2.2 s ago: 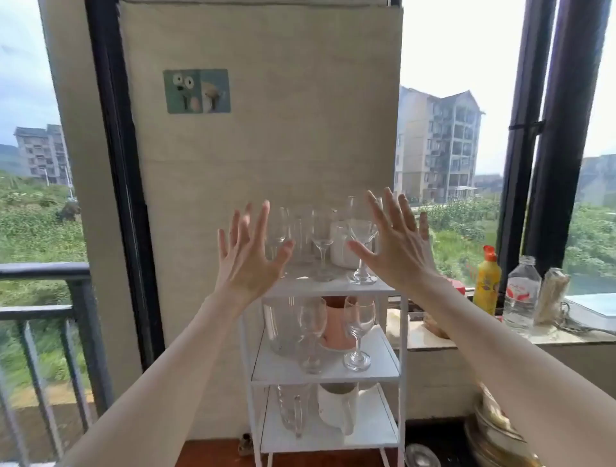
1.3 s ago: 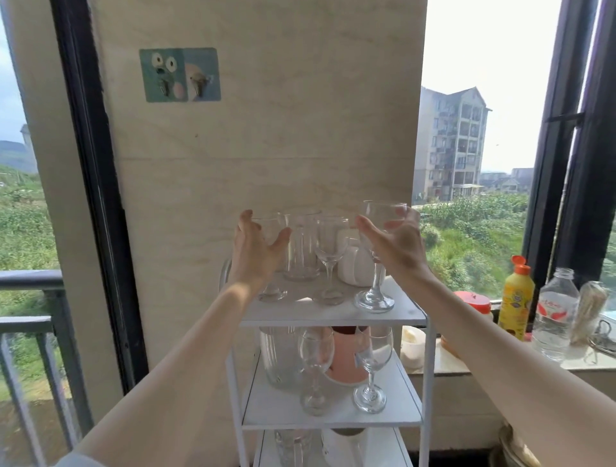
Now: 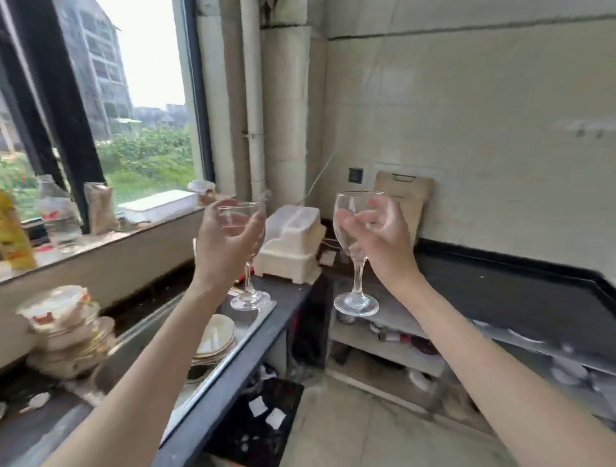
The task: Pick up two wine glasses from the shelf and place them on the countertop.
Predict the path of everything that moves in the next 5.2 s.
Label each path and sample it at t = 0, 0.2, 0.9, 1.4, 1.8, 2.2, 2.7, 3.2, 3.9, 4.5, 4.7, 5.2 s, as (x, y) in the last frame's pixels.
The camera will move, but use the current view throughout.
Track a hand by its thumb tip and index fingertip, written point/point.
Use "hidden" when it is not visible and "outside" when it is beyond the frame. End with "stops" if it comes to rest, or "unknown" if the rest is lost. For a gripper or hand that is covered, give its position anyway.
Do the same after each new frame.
small wine glass: (246, 255) (344, 246) (470, 227) (488, 230) (477, 237) (469, 244) stops
large wine glass: (359, 252) (445, 259) (545, 234) (544, 235) (520, 238) (496, 244) (491, 246) (489, 248) stops
left hand: (261, 214)/(243, 209) (359, 214)/(350, 211) (487, 206)/(476, 201) (500, 215)/(486, 214) (488, 225)/(477, 224) (478, 239)/(469, 234) (479, 245)/(471, 238) (480, 246)/(465, 238) (484, 211)/(476, 200) (438, 212)/(417, 195) (408, 230)/(382, 207) (234, 373)/(144, 342)
right hand: (335, 209)/(361, 198) (435, 223)/(453, 213) (538, 208)/(554, 207) (535, 220)/(545, 215) (514, 226)/(523, 224) (492, 237)/(503, 235) (485, 242)/(494, 237) (485, 245)/(497, 239) (503, 213)/(504, 201) (453, 206)/(444, 184) (420, 219)/(407, 193) (257, 304)/(223, 247)

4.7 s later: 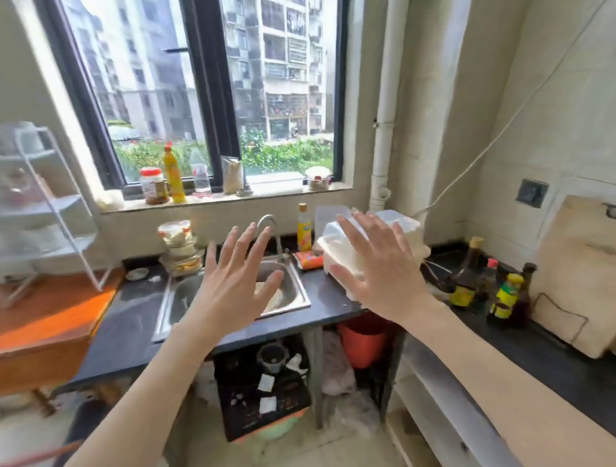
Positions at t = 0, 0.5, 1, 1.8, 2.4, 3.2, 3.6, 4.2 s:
small wine glass: hidden hidden outside outside outside (44, 238) (138, 282) (400, 342)
small wine glass: hidden hidden (19, 189) (19, 189) (16, 191) (72, 243) (153, 327) (480, 447)
left hand: (278, 271)/(266, 224) outside outside outside outside (50, 223)/(48, 212) (138, 264)/(159, 259) (434, 334)/(437, 311)
right hand: (330, 266)/(339, 218) (4, 251)/(12, 201) outside outside/(15, 178) outside/(19, 174) (51, 226)/(78, 216) (135, 296)/(182, 288) (481, 393)/(522, 402)

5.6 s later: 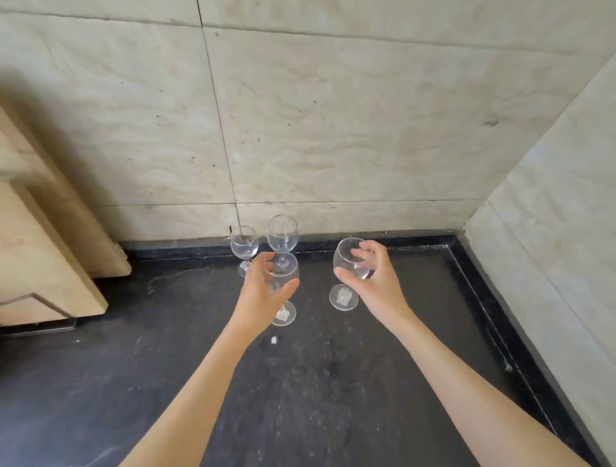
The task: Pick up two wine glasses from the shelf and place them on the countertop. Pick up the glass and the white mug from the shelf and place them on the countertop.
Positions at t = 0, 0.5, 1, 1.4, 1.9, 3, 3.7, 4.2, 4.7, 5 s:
small wine glass: (282, 286) (320, 253) (320, 245) stops
small wine glass: (349, 272) (347, 248) stops
left hand: (296, 279)/(280, 253) (333, 253)/(313, 230) (330, 243)/(310, 220) (328, 248)/(309, 233) (329, 238)/(304, 195) unknown
right hand: (335, 268)/(356, 241) (337, 246)/(355, 225) (340, 245)/(358, 225) (340, 247)/(365, 224) (376, 237)/(393, 193) unknown

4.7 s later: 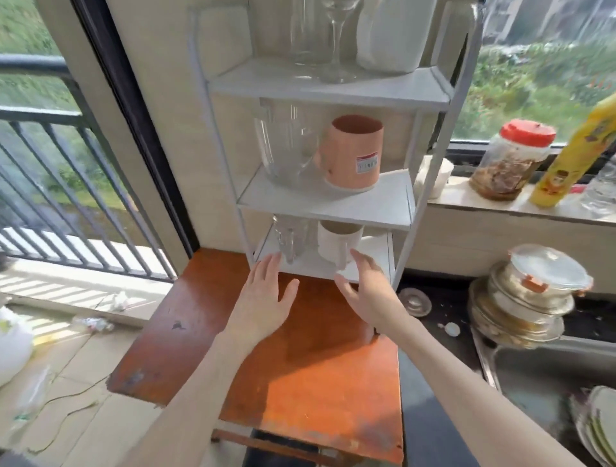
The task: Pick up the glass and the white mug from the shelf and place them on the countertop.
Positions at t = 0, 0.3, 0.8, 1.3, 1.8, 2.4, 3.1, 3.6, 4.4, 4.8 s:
faceted glass mug: (290, 236) (290, 236) (289, 236) (334, 315) outside hidden hidden hidden hidden hidden
white printed mug: (339, 241) (339, 241) (336, 243) (400, 338) outside hidden hidden hidden hidden hidden
left hand: (296, 278)/(279, 248) (299, 246)/(294, 241) (285, 233)/(284, 253) (315, 320)/(306, 350) outside unknown
right hand: (335, 273)/(350, 247) (341, 246)/(339, 250) (344, 240)/(335, 258) (425, 362)/(422, 392) unknown

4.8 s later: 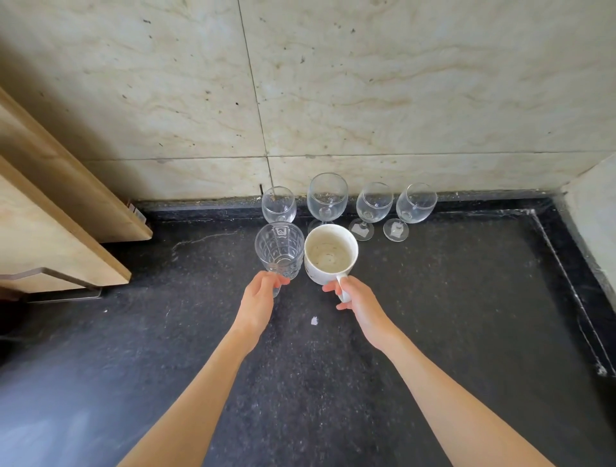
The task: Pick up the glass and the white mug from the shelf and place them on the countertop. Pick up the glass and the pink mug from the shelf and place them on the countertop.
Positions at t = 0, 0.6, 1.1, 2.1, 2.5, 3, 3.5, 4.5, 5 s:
left hand: (272, 282)/(289, 284) (266, 336)/(247, 300) unknown
right hand: (341, 280)/(336, 295) (358, 323)/(360, 290) outside unknown

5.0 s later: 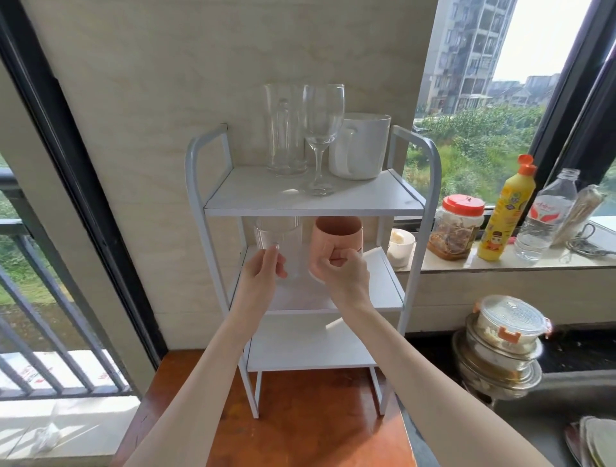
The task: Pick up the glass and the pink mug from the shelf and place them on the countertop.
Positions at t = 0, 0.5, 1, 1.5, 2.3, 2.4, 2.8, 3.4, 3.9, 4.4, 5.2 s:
ribbed glass mug: (278, 246) (277, 266) (448, 430) hidden hidden hidden hidden hidden hidden hidden hidden
pink mug: (336, 247) (347, 266) (539, 407) hidden hidden hidden hidden hidden hidden hidden hidden
left hand: (271, 244)/(285, 265) (255, 259)/(256, 287) (396, 381)/(389, 452) unknown
right hand: (323, 253)/(323, 258) (359, 265)/(357, 277) (609, 433)/(612, 464) unknown

